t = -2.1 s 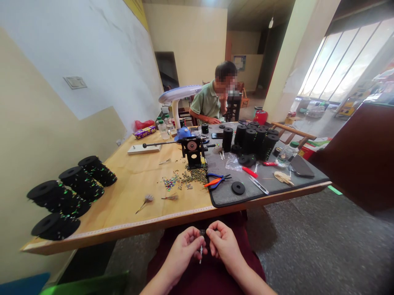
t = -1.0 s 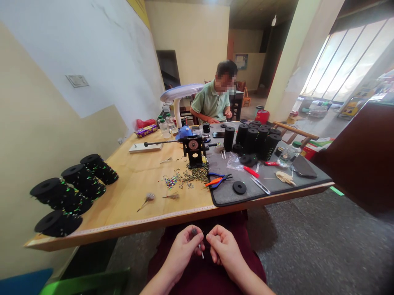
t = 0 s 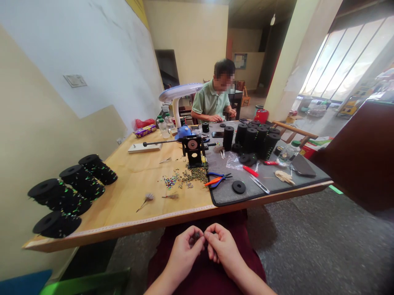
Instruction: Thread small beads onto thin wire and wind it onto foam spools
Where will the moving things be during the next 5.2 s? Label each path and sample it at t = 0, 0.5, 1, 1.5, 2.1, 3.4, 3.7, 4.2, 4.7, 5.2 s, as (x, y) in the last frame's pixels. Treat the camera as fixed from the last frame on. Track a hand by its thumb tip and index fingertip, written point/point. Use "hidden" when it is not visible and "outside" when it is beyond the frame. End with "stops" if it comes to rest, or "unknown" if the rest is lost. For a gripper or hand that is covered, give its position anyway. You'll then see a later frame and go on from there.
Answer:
gray-tipped threading wire bundle with white stem: (196, 243) (198, 244) (196, 240) (193, 240) (190, 245) (187, 200) (189, 197) stops
gray-tipped threading wire bundle with yellowish stem: (171, 196) (171, 196) (171, 196) (171, 196) (171, 196) (171, 196) (172, 197) (183, 229) (194, 236) (193, 236)
left hand: (206, 236)/(203, 241) (209, 237)/(204, 241) (208, 238)/(205, 244) (205, 228)/(202, 233) (204, 238)/(203, 233) (190, 203)/(193, 194) (172, 196)/(178, 188) (192, 222)/(188, 227) (204, 235)/(197, 238) (205, 238)/(199, 240)
right hand: (204, 230)/(206, 237) (209, 226)/(212, 233) (207, 227)/(211, 234) (205, 242)/(209, 246) (210, 236)/(213, 238) (206, 225)/(210, 232) (207, 227)/(208, 232) (202, 228)/(205, 234) (198, 232)/(203, 237) (200, 234)/(201, 240)

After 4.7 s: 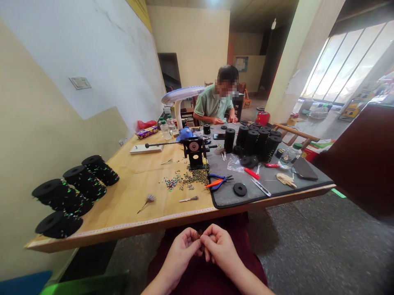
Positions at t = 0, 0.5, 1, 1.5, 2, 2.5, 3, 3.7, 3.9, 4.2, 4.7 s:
gray-tipped threading wire bundle with yellowish stem: (195, 238) (193, 239) (192, 239) (191, 237) (191, 239) (192, 242) (194, 242) (193, 242) (191, 241) (188, 235) (179, 232)
left hand: (205, 238)/(198, 241) (206, 241)/(200, 243) (203, 239)/(201, 238) (202, 235)/(199, 237) (202, 235)/(199, 237) (202, 239)/(201, 242) (205, 240)/(202, 243) (203, 240)/(202, 244) (205, 240)/(204, 244) (202, 232)/(202, 234) (193, 231)/(192, 231)
right hand: (199, 235)/(203, 240) (201, 237)/(202, 243) (202, 233)/(205, 239) (202, 236)/(206, 245) (202, 240)/(205, 247) (204, 233)/(206, 239) (209, 228)/(212, 235) (206, 232)/(210, 238) (205, 233)/(208, 238) (199, 247)/(205, 249) (206, 236)/(209, 242)

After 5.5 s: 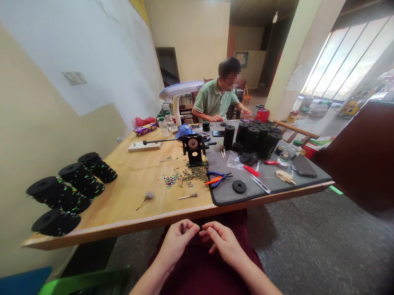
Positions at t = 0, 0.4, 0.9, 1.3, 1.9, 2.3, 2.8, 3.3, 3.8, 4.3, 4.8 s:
gray-tipped threading wire bundle with white stem: (188, 197) (188, 197) (188, 197) (188, 197) (188, 197) (191, 197) (189, 199) (200, 235) (204, 244) stops
gray-tipped threading wire bundle with yellowish stem: (182, 229) (183, 228) (176, 206) (177, 186) (177, 188) stops
left hand: (199, 225)/(197, 233) (199, 225)/(197, 234) (184, 203)/(182, 203) (175, 191)/(179, 188) (187, 197)/(191, 192) (191, 198)/(193, 200) (195, 200)/(194, 201) (205, 226)/(201, 228) (210, 234)/(204, 237) (209, 233)/(205, 235) (208, 229)/(205, 233)
right hand: (206, 228)/(202, 230) (198, 229)/(198, 230) (204, 226)/(209, 231) (208, 225)/(211, 230) (210, 224)/(211, 229) (214, 218)/(216, 225) (225, 210)/(226, 215) (219, 217)/(222, 224) (207, 226)/(211, 232) (208, 226)/(211, 232) (208, 231)/(211, 240)

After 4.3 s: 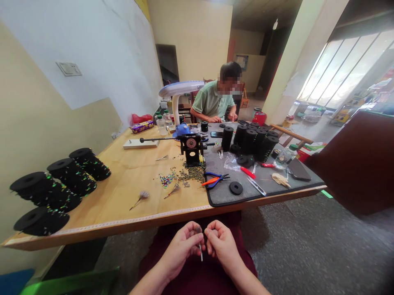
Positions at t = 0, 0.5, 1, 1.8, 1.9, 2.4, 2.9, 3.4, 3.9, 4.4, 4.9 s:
gray-tipped threading wire bundle with white stem: (200, 245) (198, 243) (197, 242) (196, 242) (196, 241) (189, 233) (183, 227) (188, 241) (188, 235) (198, 240) (201, 246)
left hand: (205, 234)/(201, 236) (204, 230)/(201, 234) (205, 230)/(201, 235) (204, 238)/(203, 242) (204, 239)/(203, 242) (204, 231)/(204, 233) (193, 218)/(193, 219) (206, 229)/(204, 234) (204, 231)/(201, 238) (203, 233)/(201, 230) (208, 236)/(200, 240)
right hand: (204, 227)/(206, 233) (204, 232)/(207, 241) (203, 232)/(205, 241) (208, 227)/(210, 234) (208, 227)/(210, 235) (202, 236)/(205, 240) (208, 240)/(210, 242) (205, 235)/(209, 241) (199, 234)/(199, 233) (208, 226)/(210, 233) (203, 229)/(206, 235)

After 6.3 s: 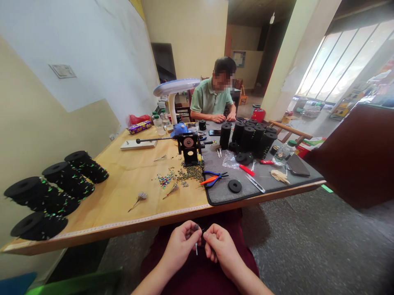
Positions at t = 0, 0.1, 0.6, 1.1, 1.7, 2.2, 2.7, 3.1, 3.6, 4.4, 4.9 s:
gray-tipped threading wire bundle with white stem: (196, 241) (195, 241) (194, 242) (193, 237) (186, 223) (188, 234) (184, 231) (184, 209) (184, 189) (181, 190) (179, 191)
small metal bead: hidden hidden hidden hidden hidden hidden hidden hidden hidden (199, 186) (199, 230)
left hand: (204, 231)/(200, 235) (204, 232)/(201, 236) (206, 236)/(203, 240) (205, 235)/(204, 240) (191, 221)/(194, 224) (196, 236)/(199, 233) (200, 227)/(198, 234) (200, 227)/(199, 233) (191, 187)/(190, 186) (197, 188)/(199, 189) (197, 226)/(197, 223)
right hand: (203, 229)/(206, 238) (203, 229)/(206, 237) (207, 226)/(209, 232) (206, 227)/(208, 233) (209, 243)/(210, 244) (206, 231)/(210, 237) (202, 234)/(204, 239) (198, 232)/(202, 235) (207, 226)/(211, 231) (214, 224)/(215, 231) (201, 232)/(204, 240)

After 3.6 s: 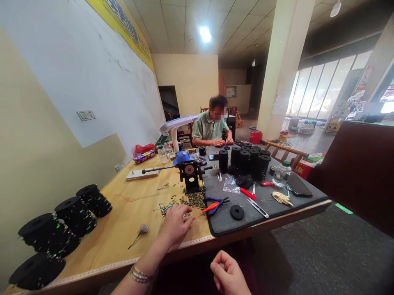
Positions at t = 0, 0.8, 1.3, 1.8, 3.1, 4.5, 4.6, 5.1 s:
small metal bead: hidden (201, 214) (202, 267) (201, 268) (201, 268) (203, 266) (203, 265) hidden
left hand: (192, 216)/(191, 214) (198, 216)/(200, 217) (200, 262)/(200, 258) (199, 263)/(200, 260) (199, 262)/(200, 259) (204, 263)/(205, 265) (204, 264)/(206, 266) (199, 255)/(195, 262)
right hand: (209, 260)/(215, 268) (217, 257)/(220, 267) (204, 269)/(208, 279) (203, 270)/(206, 281) (203, 271)/(206, 281) (202, 264)/(205, 275) (202, 263)/(205, 273) (203, 270)/(205, 280)

